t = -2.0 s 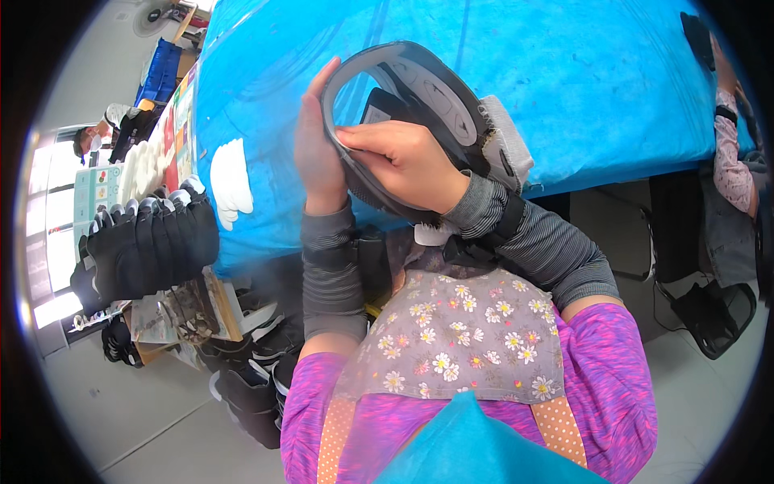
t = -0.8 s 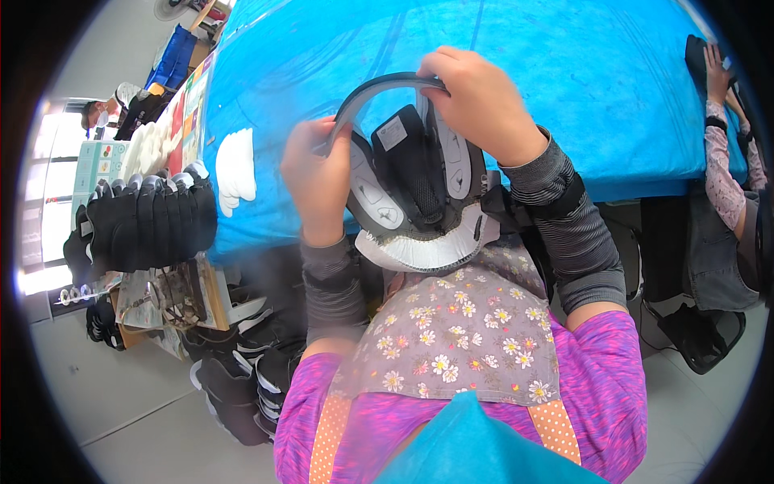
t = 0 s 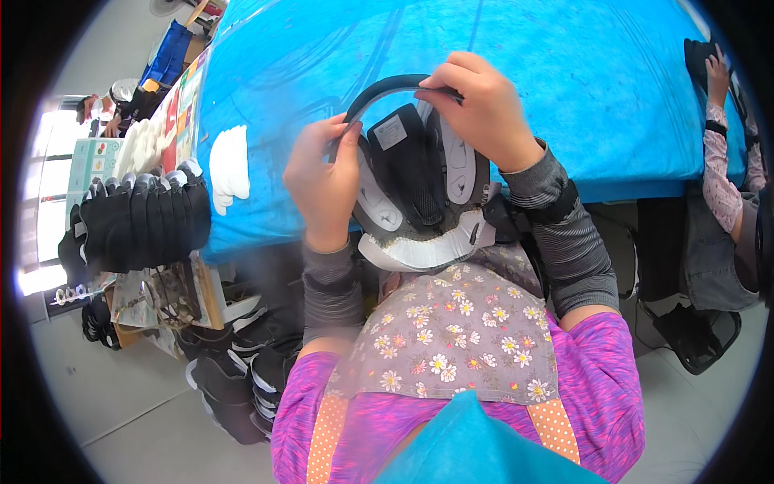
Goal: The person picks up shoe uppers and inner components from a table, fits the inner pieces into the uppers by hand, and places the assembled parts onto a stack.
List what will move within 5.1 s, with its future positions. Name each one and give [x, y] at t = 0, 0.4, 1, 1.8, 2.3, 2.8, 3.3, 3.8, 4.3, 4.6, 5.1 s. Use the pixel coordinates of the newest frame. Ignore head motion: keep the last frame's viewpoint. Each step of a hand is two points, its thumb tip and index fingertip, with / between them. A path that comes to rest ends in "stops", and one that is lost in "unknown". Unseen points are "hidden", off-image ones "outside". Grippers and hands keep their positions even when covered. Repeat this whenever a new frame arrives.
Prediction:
black shoe upper with grey and white lining: [417, 169] [419, 169] [420, 170] [467, 221] [454, 229] [445, 248] [445, 250] [444, 248] [439, 248] [421, 247] [427, 237]
left hand: [353, 128]/[342, 129] [353, 134]/[344, 123] [363, 141]/[344, 132] [368, 126]/[369, 106] [370, 139]/[369, 118] [399, 164]/[395, 148] [397, 166]/[400, 156] [391, 158]/[388, 149] [413, 150]/[402, 144] [395, 148]/[380, 144] [385, 142]/[369, 147]
right hand: [425, 94]/[433, 85] [451, 101]/[461, 94] [445, 108]/[446, 85] [472, 118]/[456, 94] [473, 132]/[454, 108] [465, 170]/[442, 136] [461, 169]/[447, 144] [453, 148]/[447, 134] [445, 153]/[443, 135] [443, 145]/[450, 136] [433, 132]/[449, 126]

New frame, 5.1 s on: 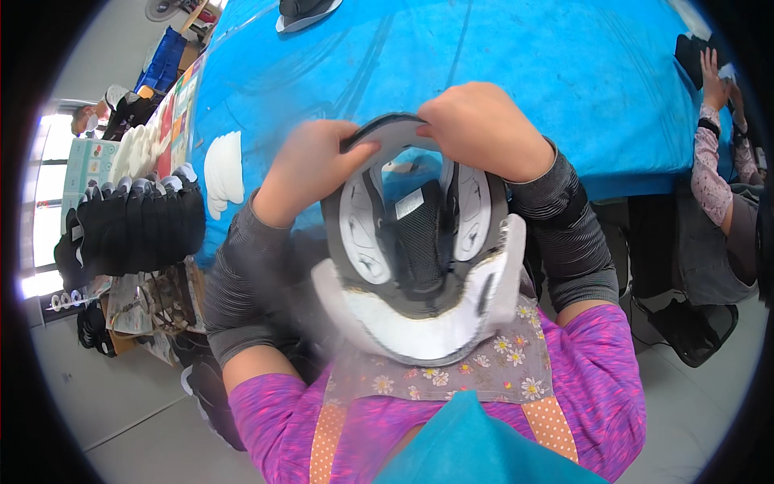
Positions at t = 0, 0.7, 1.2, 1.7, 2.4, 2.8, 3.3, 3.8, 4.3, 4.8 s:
black shoe upper with grey and white lining: [417, 236] [408, 196] [408, 100] [396, 121] [359, 155] [377, 166] [302, 192] [305, 195] [327, 214] [335, 216]
left hand: [375, 144]/[360, 149] [365, 129]/[363, 128] [378, 110]/[366, 81] [351, 115]/[327, 74] [319, 133]/[287, 102] [295, 156]/[301, 130] [253, 188]/[241, 176] [262, 192]/[240, 179] [280, 193]/[261, 177] [288, 190]/[271, 173]
right hand: [421, 134]/[437, 128] [444, 114]/[462, 115] [447, 103]/[452, 33] [462, 79]/[459, 50] [410, 140]/[421, 107] [474, 81]/[437, 81] [372, 115]/[360, 80] [308, 129]/[296, 109] [314, 143]/[305, 129] [321, 146]/[314, 131]

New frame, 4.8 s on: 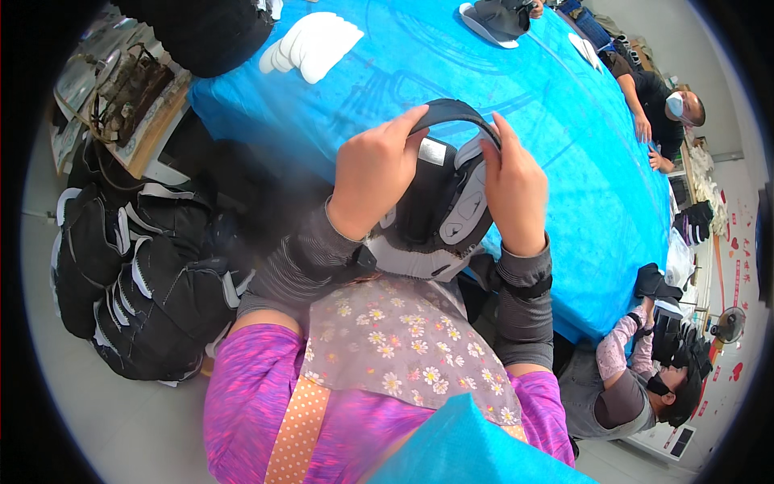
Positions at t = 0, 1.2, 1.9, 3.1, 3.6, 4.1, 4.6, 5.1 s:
black shoe upper with grey and white lining: [435, 191] [444, 142] hidden outside hidden hidden hidden hidden
left hand: [423, 135]/[429, 109] [421, 112]/[423, 78] unknown
right hand: [484, 141]/[492, 129] [470, 138]/[492, 112] unknown

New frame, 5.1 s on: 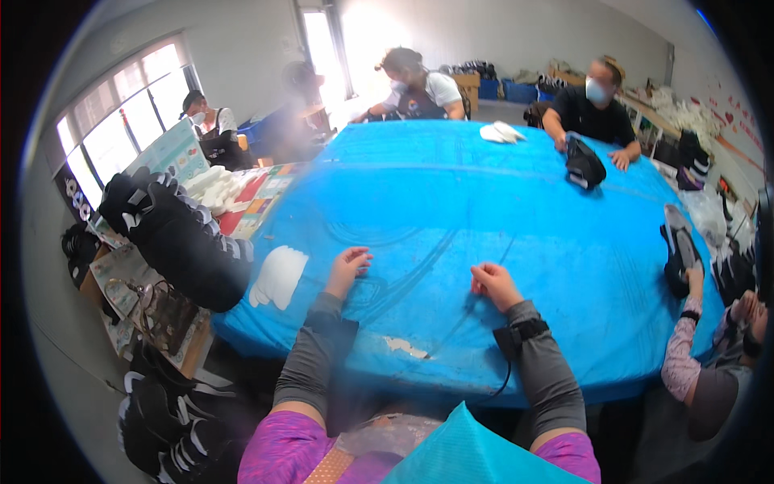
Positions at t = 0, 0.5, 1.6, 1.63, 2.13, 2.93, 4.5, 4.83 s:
left hand: [364, 255]/[367, 249] [354, 254]/[358, 251] [352, 256]/[355, 254] [352, 256]/[356, 254] [355, 259]/[358, 257] [304, 270]/[287, 259] [304, 265]/[300, 258] [305, 268]/[295, 259]
right hand: [472, 269]/[477, 280] [465, 275]/[466, 284] [466, 270]/[462, 276] [466, 269]/[462, 276] [464, 270]/[461, 276] [468, 272]/[466, 278] [472, 273]/[470, 278] [470, 269]/[465, 272]

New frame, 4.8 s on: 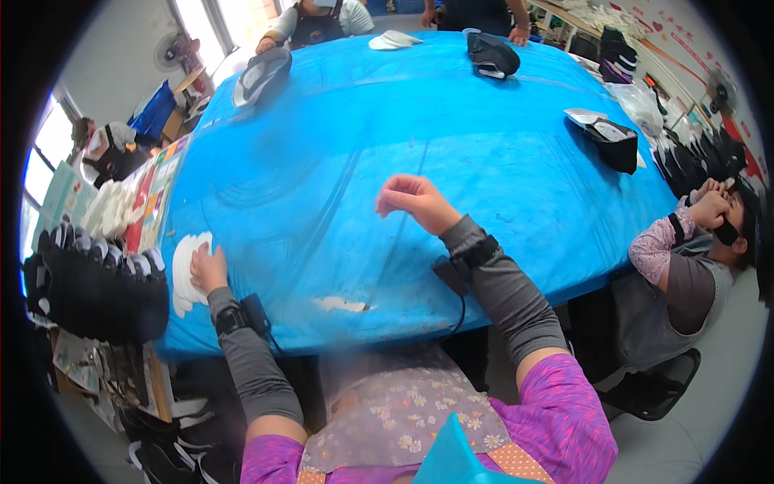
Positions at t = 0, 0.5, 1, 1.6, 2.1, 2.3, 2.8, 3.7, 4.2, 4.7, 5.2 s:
left hand: [219, 248]/[206, 243] [221, 247]/[210, 240] [222, 248]/[211, 241] [214, 253]/[208, 244] [219, 249]/[212, 239] [220, 248]/[214, 238] [222, 246]/[215, 237] [225, 247]/[216, 239] [233, 242]/[224, 235] [232, 243]/[224, 236] [228, 245]/[219, 236]
right hand: [388, 199]/[383, 203] [480, 423]/[452, 408] [486, 410]/[459, 383] [501, 392]/[460, 382] [481, 391]/[461, 377] [496, 364]/[475, 345] [474, 408]/[446, 386] [444, 394]/[427, 370] [525, 453]/outside [540, 467]/outside [522, 471]/outside

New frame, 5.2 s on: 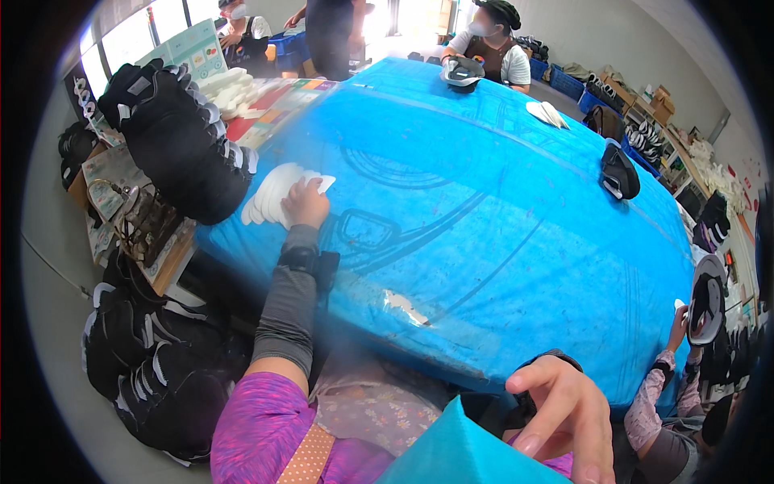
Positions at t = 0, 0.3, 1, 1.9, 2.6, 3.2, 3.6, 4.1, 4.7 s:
right hand: outside [533, 478]/outside [536, 478]/[590, 468] [502, 414]/[474, 419] [607, 420]/[643, 466] [626, 451]/[645, 464] [629, 460]/[639, 468] [608, 422]/[625, 459] [574, 468]/outside

